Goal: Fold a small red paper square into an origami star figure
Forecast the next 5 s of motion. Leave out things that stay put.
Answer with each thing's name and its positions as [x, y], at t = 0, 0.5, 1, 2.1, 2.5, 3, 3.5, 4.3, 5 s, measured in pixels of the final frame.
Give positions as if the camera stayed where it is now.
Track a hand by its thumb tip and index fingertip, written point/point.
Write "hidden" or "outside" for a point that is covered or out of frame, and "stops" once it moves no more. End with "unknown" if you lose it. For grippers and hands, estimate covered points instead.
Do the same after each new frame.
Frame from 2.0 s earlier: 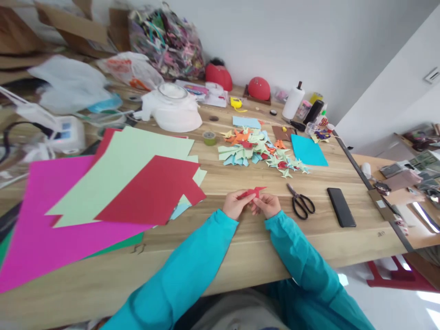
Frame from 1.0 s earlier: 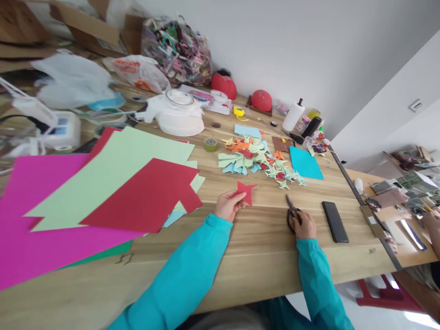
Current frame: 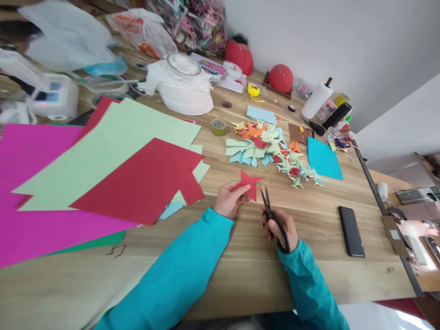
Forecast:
right hand: [270, 220]/[261, 210] [260, 223]/[255, 218] [260, 224]/[256, 217] [260, 221]/[257, 219] [260, 223]/[257, 220] [259, 223]/[256, 218] stops

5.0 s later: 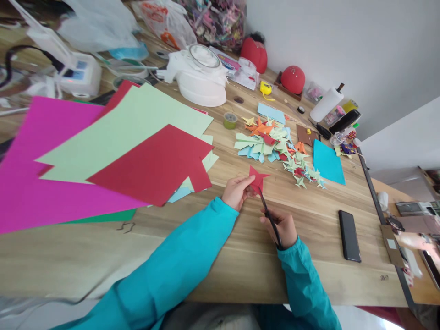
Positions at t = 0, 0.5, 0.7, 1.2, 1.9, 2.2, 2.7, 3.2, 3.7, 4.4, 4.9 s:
red origami paper star: [257, 181] [257, 181] [257, 180] [251, 174] [261, 186] [266, 189] [274, 204] [269, 208] [267, 208] stops
black scissors: [268, 214] [268, 215] [268, 215] [279, 210] [290, 197] [292, 198] [298, 205] stops
left hand: [257, 177]/[256, 183] [258, 176]/[257, 183] [257, 177]/[256, 183] [252, 173]/[250, 177] [261, 187]/[260, 185] [264, 194]/[266, 185] [271, 209]/[274, 201] [272, 211]/[268, 205] [270, 205]/[268, 205] [269, 203]/[266, 205] [269, 203]/[264, 205]
right hand: [259, 220]/[258, 213] [259, 220]/[259, 213] [259, 220]/[258, 212] [270, 211]/[273, 203] [290, 203]/[294, 197] [285, 199]/[291, 189] [272, 212]/[277, 186] [268, 214]/[279, 188] [268, 209]/[275, 192] [265, 209]/[267, 206] [264, 209]/[264, 211]

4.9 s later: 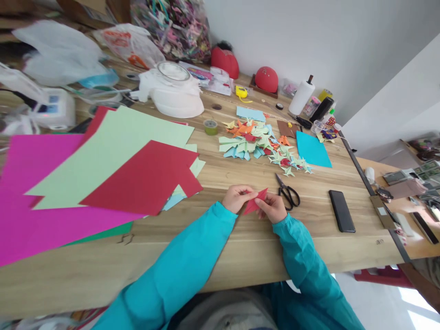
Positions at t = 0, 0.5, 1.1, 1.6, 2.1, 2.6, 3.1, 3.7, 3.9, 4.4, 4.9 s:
red origami paper star: [256, 201] [257, 203] [267, 193] stops
left hand: [259, 194]/[256, 198] [262, 196]/[259, 189] [263, 202]/[263, 200] [263, 196]/[258, 196] [262, 195]/[255, 196] [261, 194]/[254, 196] [261, 193]/[254, 195] [263, 199]/[259, 198] [263, 196]/[258, 197] [262, 197]/[253, 196] [262, 197]/[254, 197]
right hand: [255, 199]/[257, 203] [253, 202]/[256, 205] [264, 192]/[262, 195] [262, 196]/[259, 197] [262, 198]/[261, 198] [262, 199]/[260, 196] [263, 199]/[263, 192] [262, 197]/[259, 199] [262, 199]/[259, 200] stops

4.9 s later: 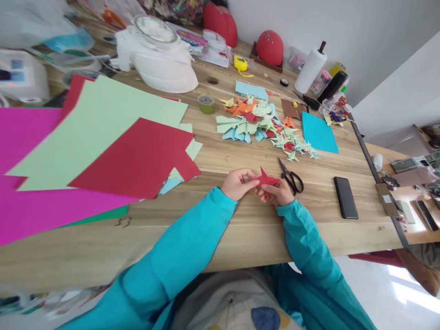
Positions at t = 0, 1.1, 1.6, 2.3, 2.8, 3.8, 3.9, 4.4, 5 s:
left hand: [264, 183]/[255, 182] [263, 181]/[255, 178] [265, 183]/[261, 190] [264, 182]/[261, 190] [264, 180]/[262, 188] [267, 186]/[262, 189] [267, 186]/[262, 190] [268, 188]/[265, 191] [264, 192]/[262, 191]

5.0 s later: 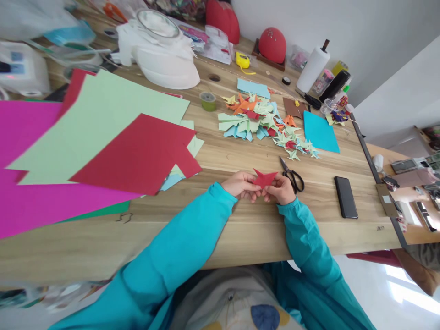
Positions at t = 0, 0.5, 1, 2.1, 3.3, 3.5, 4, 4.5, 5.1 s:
left hand: [265, 190]/[263, 189] [260, 187]/[262, 186] [263, 187]/[260, 191] [261, 185]/[259, 181] [263, 184]/[256, 179] [265, 184]/[258, 179] [266, 184]/[263, 178] [265, 191]/[262, 190] [265, 187]/[262, 185]
right hand: [263, 188]/[264, 182] [265, 186]/[265, 180] [263, 188]/[262, 179] [267, 186]/[265, 177] [265, 182]/[263, 179] stops

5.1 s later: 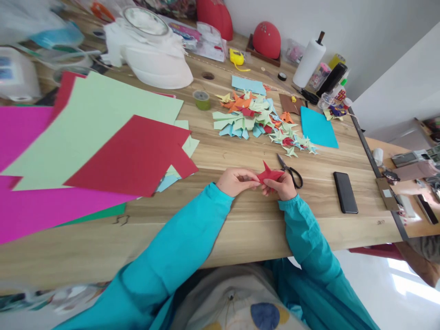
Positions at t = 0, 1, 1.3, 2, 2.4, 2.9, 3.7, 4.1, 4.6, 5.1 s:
left hand: [263, 185]/[259, 183] [263, 180]/[255, 179] [262, 178]/[255, 178] [261, 177]/[254, 178] [262, 178]/[255, 178] [262, 177]/[254, 176] [262, 176]/[255, 177] [262, 175]/[254, 176] [260, 172]/[250, 171] [264, 181]/[254, 171]

